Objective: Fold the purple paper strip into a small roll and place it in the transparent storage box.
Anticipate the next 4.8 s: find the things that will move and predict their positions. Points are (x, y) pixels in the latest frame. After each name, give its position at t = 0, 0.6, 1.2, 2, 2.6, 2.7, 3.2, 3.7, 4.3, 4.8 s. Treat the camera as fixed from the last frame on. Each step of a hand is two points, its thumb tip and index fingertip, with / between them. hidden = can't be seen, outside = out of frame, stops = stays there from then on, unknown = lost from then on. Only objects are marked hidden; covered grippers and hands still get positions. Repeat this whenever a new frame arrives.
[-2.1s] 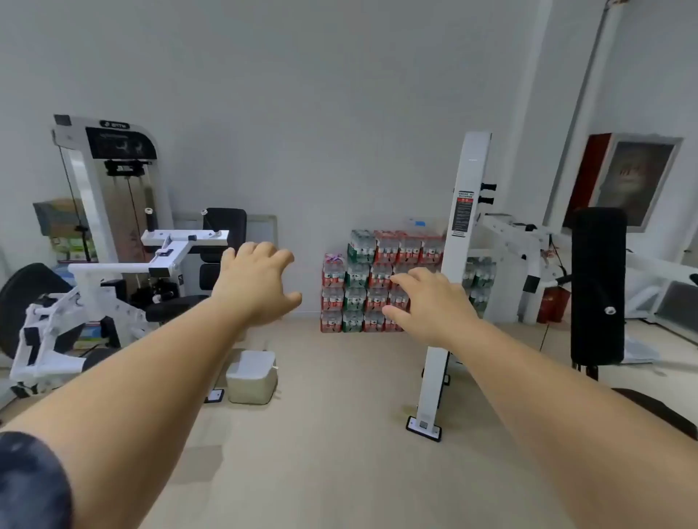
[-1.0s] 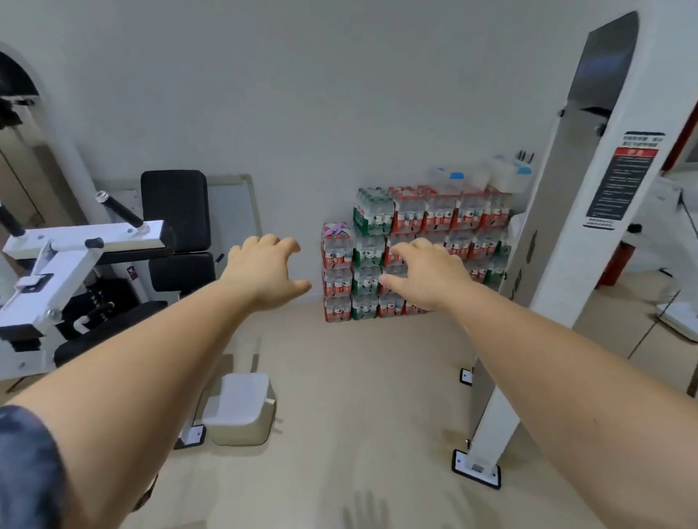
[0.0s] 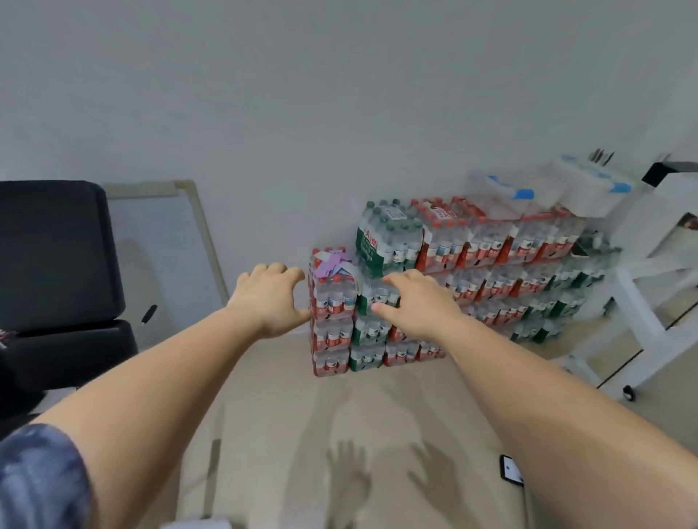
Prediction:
pinkish purple strip: (330, 264) (330, 264) (330, 264) (333, 258) (342, 219) (342, 217) (390, 218) (400, 215) (394, 219) (393, 217)
left hand: (316, 307)/(302, 274) (326, 251)/(314, 241) (317, 261)/(316, 259) (322, 263)/(324, 266) (342, 208)/(343, 207) (348, 200)/(347, 201) (388, 206)/(387, 208) (394, 199)/(395, 200) (382, 197)/(380, 200) (377, 202)/(371, 202)
right hand: (371, 303)/(384, 277) (356, 247)/(363, 241) (335, 259)/(341, 260) (332, 266)/(335, 269) (347, 214)/(346, 217) (352, 208)/(351, 211) (395, 209)/(396, 212) (399, 203)/(404, 203) (387, 199)/(391, 199) (388, 199)/(396, 200)

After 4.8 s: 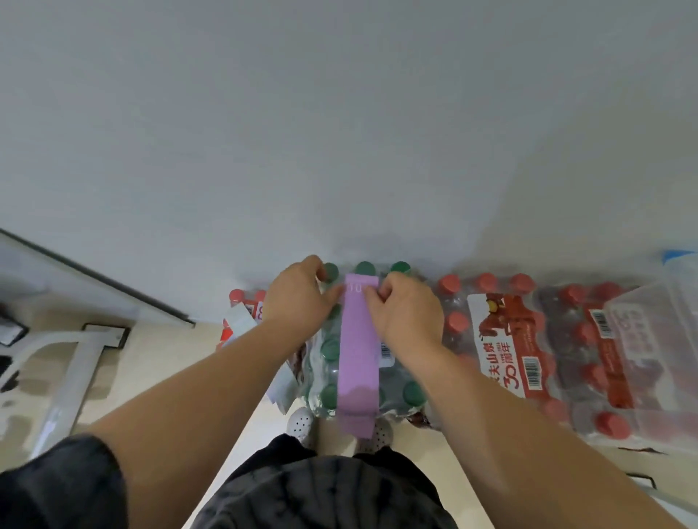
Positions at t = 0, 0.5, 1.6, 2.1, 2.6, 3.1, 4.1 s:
pinkish purple strip: (358, 354) (359, 330) stops
off-white strip: (244, 323) (244, 323) (191, 314) (156, 333) outside outside (531, 367)
left hand: (340, 282)/(323, 279) (221, 329)/(212, 321) (223, 319)/(220, 321) (222, 338)/(218, 346) (361, 438)/(364, 450) (525, 460)/(525, 466) (501, 288)/(496, 290)
right hand: (369, 285)/(384, 305) (230, 316)/(247, 309) (240, 342)/(255, 331) (243, 340)/(240, 343) (386, 456)/(378, 455) (543, 462)/(550, 465) (522, 304)/(527, 289)

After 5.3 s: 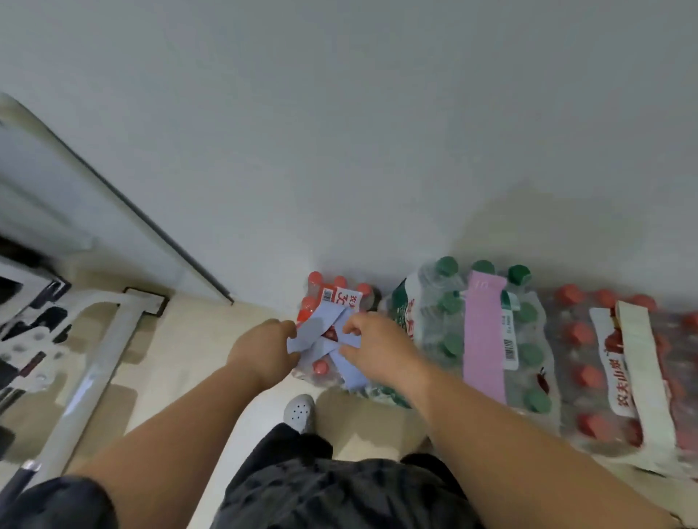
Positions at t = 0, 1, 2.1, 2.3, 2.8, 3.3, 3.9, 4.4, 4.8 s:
pinkish purple strip: (483, 336) (483, 336) (483, 336) (483, 336) (483, 336) (483, 336) (483, 336) (483, 336) (485, 358)
light blue strip: (326, 338) (326, 336) outside outside (627, 429) (605, 384) (612, 391) (621, 403) (621, 403)
left hand: (299, 349)/(294, 338) (298, 354)/(299, 357) (631, 522)/outside outside (629, 353)/(633, 362) (594, 293)/(588, 298) (591, 293)/(572, 281) (473, 276)/(467, 258) (483, 274)/(482, 278)
right hand: (341, 346)/(344, 332) (304, 360)/(315, 339) outside/(656, 521) outside (648, 366)/(664, 367) (614, 303)/(622, 305) (613, 315)/(618, 306) (516, 285)/(510, 263) (504, 278)/(498, 281)

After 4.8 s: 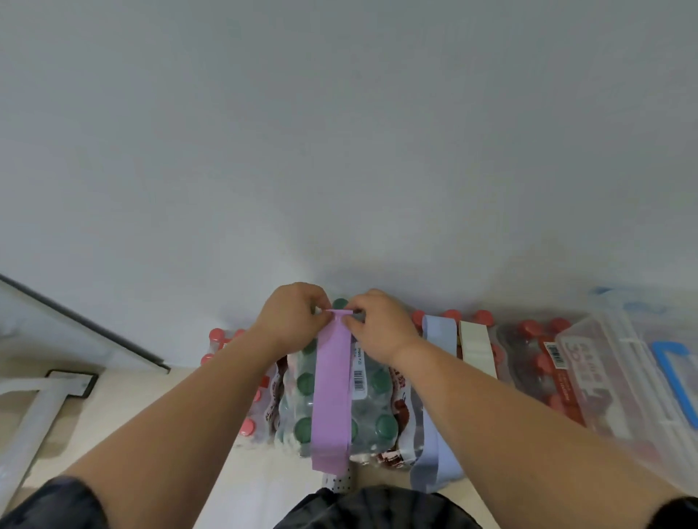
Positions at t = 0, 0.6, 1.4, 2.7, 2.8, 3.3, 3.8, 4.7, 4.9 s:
pinkish purple strip: (333, 390) (356, 414) outside outside outside outside hidden hidden hidden
left hand: (327, 311)/(327, 315) (370, 351)/(367, 347) outside outside outside outside outside outside outside
right hand: (344, 312)/(344, 316) (387, 347)/(381, 346) outside outside outside outside outside outside outside

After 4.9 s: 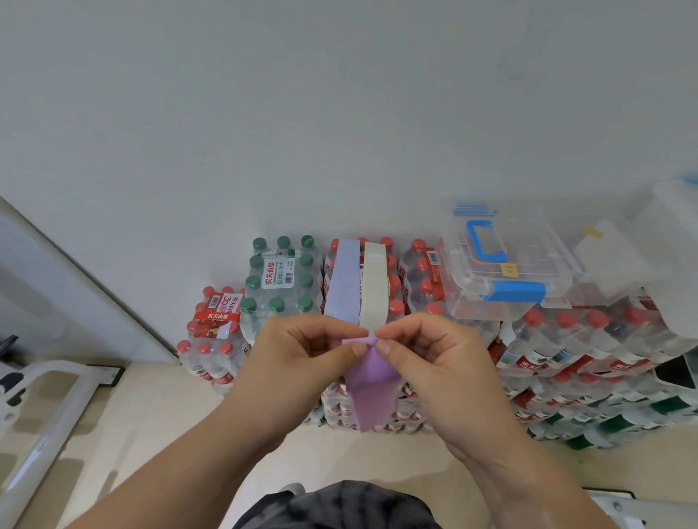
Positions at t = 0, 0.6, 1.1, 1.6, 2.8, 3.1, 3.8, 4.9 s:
pinkish purple strip: (372, 384) (365, 387) (366, 396) (366, 383) (364, 395) (367, 384) (356, 384) (367, 378)
left hand: (361, 345)/(373, 334) (357, 342)/(365, 331) (359, 343)/(370, 336) (362, 337)/(367, 329) (361, 346)/(361, 337) (356, 343)/(361, 327) (353, 333)/(356, 322) (359, 334)/(364, 321)
right hand: (376, 345)/(373, 339) (371, 340)/(371, 331) (371, 341)/(374, 333) (372, 343)/(374, 342) (373, 336)/(376, 330) (372, 337)/(375, 329) (359, 348)/(377, 310) (379, 329)/(385, 311)

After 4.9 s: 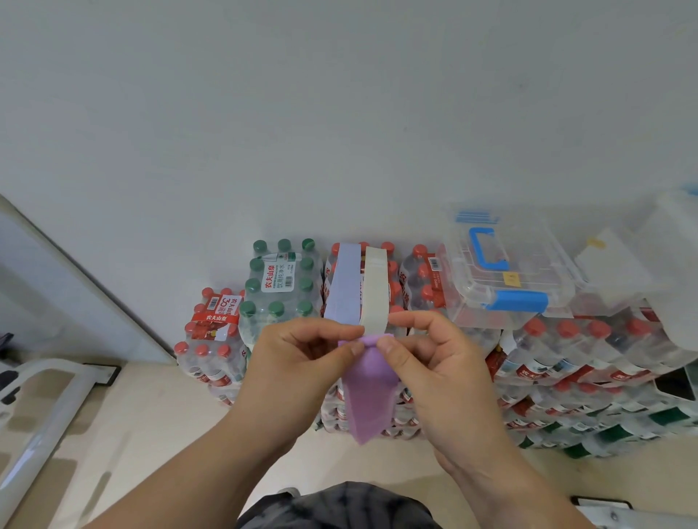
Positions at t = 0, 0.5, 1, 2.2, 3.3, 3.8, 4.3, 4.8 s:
pinkish purple strip: (369, 389) (369, 386) (362, 390) (343, 402) (374, 385) (392, 386) (385, 360) (354, 289)
left hand: (361, 344)/(366, 331) (354, 343)/(358, 336) (354, 342)/(353, 326) (341, 358)/(340, 353) (362, 348)/(364, 330) (376, 343)/(376, 327) (375, 325)/(377, 315) (354, 267)/(359, 257)
right hand: (381, 340)/(388, 321) (361, 347)/(377, 317) (370, 340)/(373, 327) (351, 360)/(367, 333) (375, 344)/(380, 338) (389, 343)/(398, 340) (387, 324)/(396, 321) (371, 269)/(374, 258)

